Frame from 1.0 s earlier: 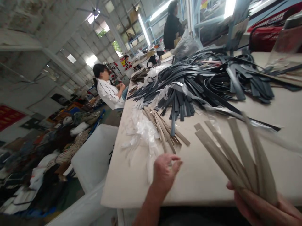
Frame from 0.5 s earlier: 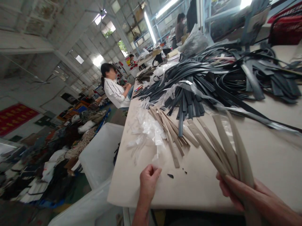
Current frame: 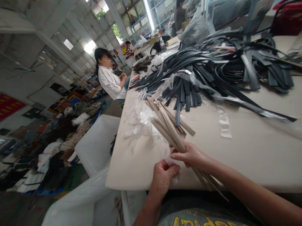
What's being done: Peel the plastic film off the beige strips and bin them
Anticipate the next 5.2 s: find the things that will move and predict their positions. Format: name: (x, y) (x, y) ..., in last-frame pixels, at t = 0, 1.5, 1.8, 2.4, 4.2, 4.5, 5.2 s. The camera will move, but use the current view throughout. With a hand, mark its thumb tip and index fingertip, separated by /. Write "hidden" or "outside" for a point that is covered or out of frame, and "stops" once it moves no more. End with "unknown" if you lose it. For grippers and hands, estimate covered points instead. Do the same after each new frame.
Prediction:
bunch of beige strips: (182, 149) (231, 168) (222, 165) (210, 157) hidden (227, 139) (222, 152)
clear plastic sleeve: (172, 163) (161, 127) (166, 131) hidden hidden hidden hidden
left hand: (180, 166)/(177, 169) (175, 131)/(174, 134) (183, 138)/(181, 139) unknown
right hand: (171, 156)/(171, 149) (231, 180)/(232, 194) (219, 172)/(225, 189) (207, 169)/(206, 178) unknown

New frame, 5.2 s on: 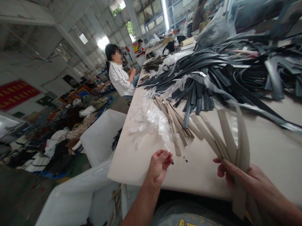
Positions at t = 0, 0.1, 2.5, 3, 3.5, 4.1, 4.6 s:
bunch of beige strips: (234, 160) (232, 161) (234, 176) (223, 169) (213, 164) (202, 158) (200, 156)
clear plastic sleeve: (165, 139) (165, 140) (164, 135) (163, 134) (167, 133) (171, 147) (172, 153)
left hand: (169, 152)/(167, 153) (170, 153)/(168, 154) (179, 141)/(178, 142) (186, 150)/(186, 150) (191, 151)/(194, 150) (176, 146)/(177, 146) (172, 147)/(174, 145)
right hand: (223, 158)/(219, 174) (219, 160)/(216, 176) (235, 191)/(231, 192) (219, 179)/(217, 190) unknown

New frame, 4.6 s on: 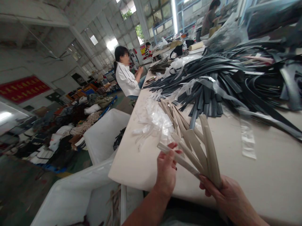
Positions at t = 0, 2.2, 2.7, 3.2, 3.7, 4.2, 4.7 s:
bunch of beige strips: (205, 164) hidden (225, 158) (226, 157) (256, 191) (250, 190) (246, 200)
clear plastic sleeve: hidden hidden hidden (166, 132) (173, 141) (179, 142) (177, 135)
beige strip: hidden hidden hidden hidden (223, 170) (219, 167) (218, 183)
left hand: (177, 153)/(179, 150) (104, 175)/(116, 176) (169, 149)/(166, 153) (170, 138)/(171, 143) (184, 153)/(180, 154) (188, 153)/(187, 156) (190, 142)/(188, 145)

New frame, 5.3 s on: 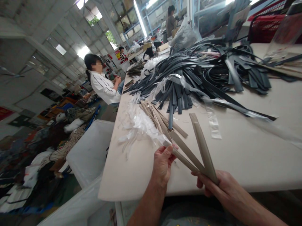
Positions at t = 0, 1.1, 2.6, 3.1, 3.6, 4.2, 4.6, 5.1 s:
bunch of beige strips: (204, 166) (188, 159) hidden hidden (208, 148) (180, 150) (185, 144) (200, 167)
clear plastic sleeve: (158, 137) (157, 146) outside hidden hidden hidden hidden hidden
clear plastic sleeve: hidden hidden hidden (158, 143) (159, 139) (161, 142) (165, 147) (157, 134)
beige strip: (186, 163) (168, 155) outside hidden hidden hidden hidden hidden
left hand: (170, 145)/(172, 146) (166, 153)/(171, 155) outside (129, 163)/(130, 161) (179, 166)/(177, 161) (164, 166)/(162, 158) (175, 159)/(176, 162) (159, 138)/(160, 138)
right hand: (199, 175)/(198, 185) (179, 168)/(184, 181) unknown

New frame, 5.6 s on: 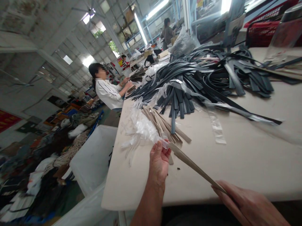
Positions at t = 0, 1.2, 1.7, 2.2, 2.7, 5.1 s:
clear plastic sleeve: (157, 138) hidden hidden (159, 146) (158, 154) hidden

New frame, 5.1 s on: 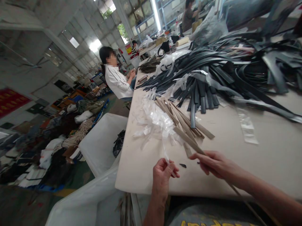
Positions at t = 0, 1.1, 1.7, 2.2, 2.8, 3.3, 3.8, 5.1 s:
bunch of beige strips: (205, 157) (183, 145) (186, 137) (217, 168) (211, 162) (200, 163) (189, 154) (176, 161)
clear plastic sleeve: (165, 144) (185, 168) (176, 151) (169, 138) (167, 138) (160, 135) (175, 143) (168, 156)
left hand: (173, 163)/(172, 165) (189, 171)/(186, 165) (201, 171)/(203, 176) (175, 143)/(175, 145) (181, 143)/(180, 145) (178, 145)/(177, 146) (186, 151)/(188, 151) (168, 155)/(176, 157)
right hand: (196, 154)/(192, 160) (175, 148)/(182, 153) (177, 137)/(183, 144) (220, 171)/(227, 186) (215, 167)/(222, 176) (207, 169)/(211, 182) (199, 166)/(198, 175) (185, 169)/(189, 177)

